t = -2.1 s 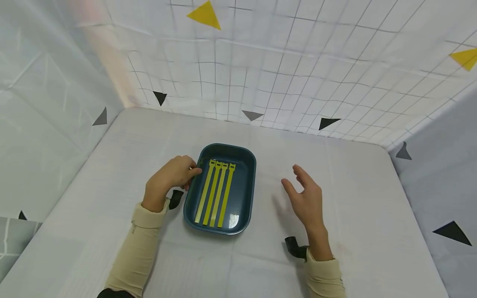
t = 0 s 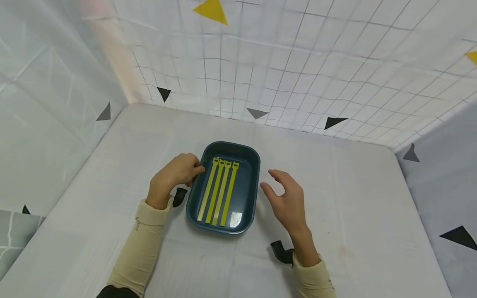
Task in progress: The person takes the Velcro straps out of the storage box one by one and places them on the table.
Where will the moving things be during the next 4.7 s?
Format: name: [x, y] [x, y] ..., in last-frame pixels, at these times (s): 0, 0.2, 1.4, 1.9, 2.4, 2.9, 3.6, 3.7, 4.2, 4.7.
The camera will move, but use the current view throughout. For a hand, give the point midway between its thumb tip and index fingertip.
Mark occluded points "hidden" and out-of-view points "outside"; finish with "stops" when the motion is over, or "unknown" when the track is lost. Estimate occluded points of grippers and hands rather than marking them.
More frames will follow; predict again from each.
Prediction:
right hand: [269, 178] [268, 178] [259, 177] [254, 167] [247, 161] [248, 158] [242, 154] [240, 155] [240, 160] [240, 166]

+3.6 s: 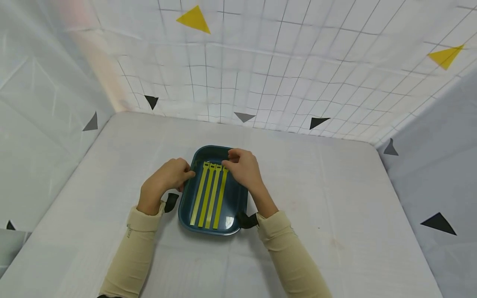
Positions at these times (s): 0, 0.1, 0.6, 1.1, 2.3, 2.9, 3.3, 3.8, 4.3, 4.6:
yellow Velcro strap: [221, 196] [221, 196] [221, 196] [220, 197] [221, 200] [225, 201] [222, 201] [221, 197] [225, 186] [225, 185]
right hand: [230, 156] [229, 157] [229, 163] [229, 168] [228, 178] [228, 176] [231, 171] [229, 161] [235, 153] [238, 150]

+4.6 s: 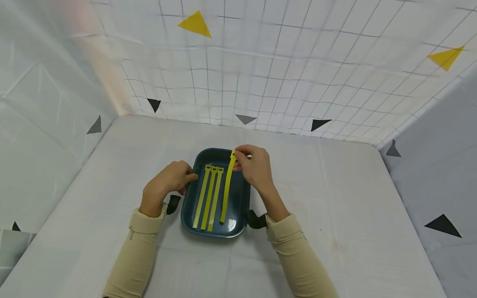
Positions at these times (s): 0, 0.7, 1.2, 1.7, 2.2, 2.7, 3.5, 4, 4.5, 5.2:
yellow Velcro strap: [227, 186] [236, 186] [243, 187] [258, 188] [265, 191] [267, 193] [268, 203] [267, 207] stops
left hand: [200, 182] [198, 182] [198, 181] [199, 180] [199, 181] [201, 172] [203, 165] stops
right hand: [239, 152] [250, 148] [256, 148] [269, 149] [275, 153] [277, 155] [278, 166] [277, 173] [277, 176] [275, 177]

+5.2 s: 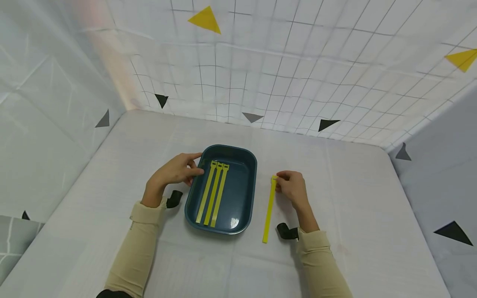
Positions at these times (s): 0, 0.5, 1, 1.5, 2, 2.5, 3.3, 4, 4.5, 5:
right hand: [281, 177] [283, 175] [281, 166] [271, 158] [268, 157] [262, 155] [253, 153] [246, 150] [234, 150] [231, 153]

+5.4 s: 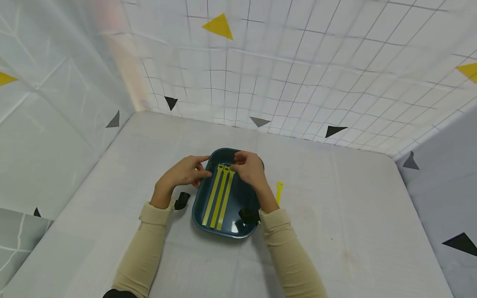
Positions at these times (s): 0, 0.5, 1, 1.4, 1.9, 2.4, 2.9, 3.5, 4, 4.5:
yellow Velcro strap: [226, 198] [226, 198] [226, 198] [225, 197] [225, 198] [225, 197] [225, 197] [231, 192] [229, 187] [230, 183]
right hand: [237, 160] [237, 163] [237, 166] [236, 174] [234, 170] [233, 173] [235, 170] [238, 163] [239, 159] [240, 157]

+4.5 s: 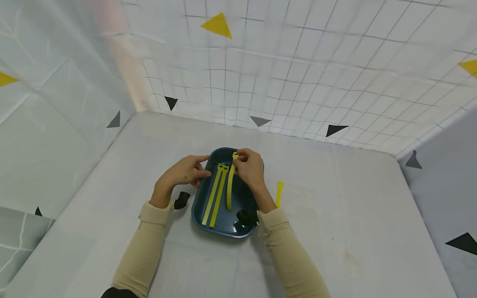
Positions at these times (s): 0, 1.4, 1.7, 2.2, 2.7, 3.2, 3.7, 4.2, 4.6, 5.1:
yellow Velcro strap: [230, 182] [255, 186] [268, 188] [277, 191] [285, 193] [292, 194] [294, 199] [293, 206] [292, 211] [293, 214]
right hand: [239, 156] [263, 155] [277, 160] [286, 161] [295, 162] [301, 164] [303, 170] [302, 178] [302, 183] [302, 188]

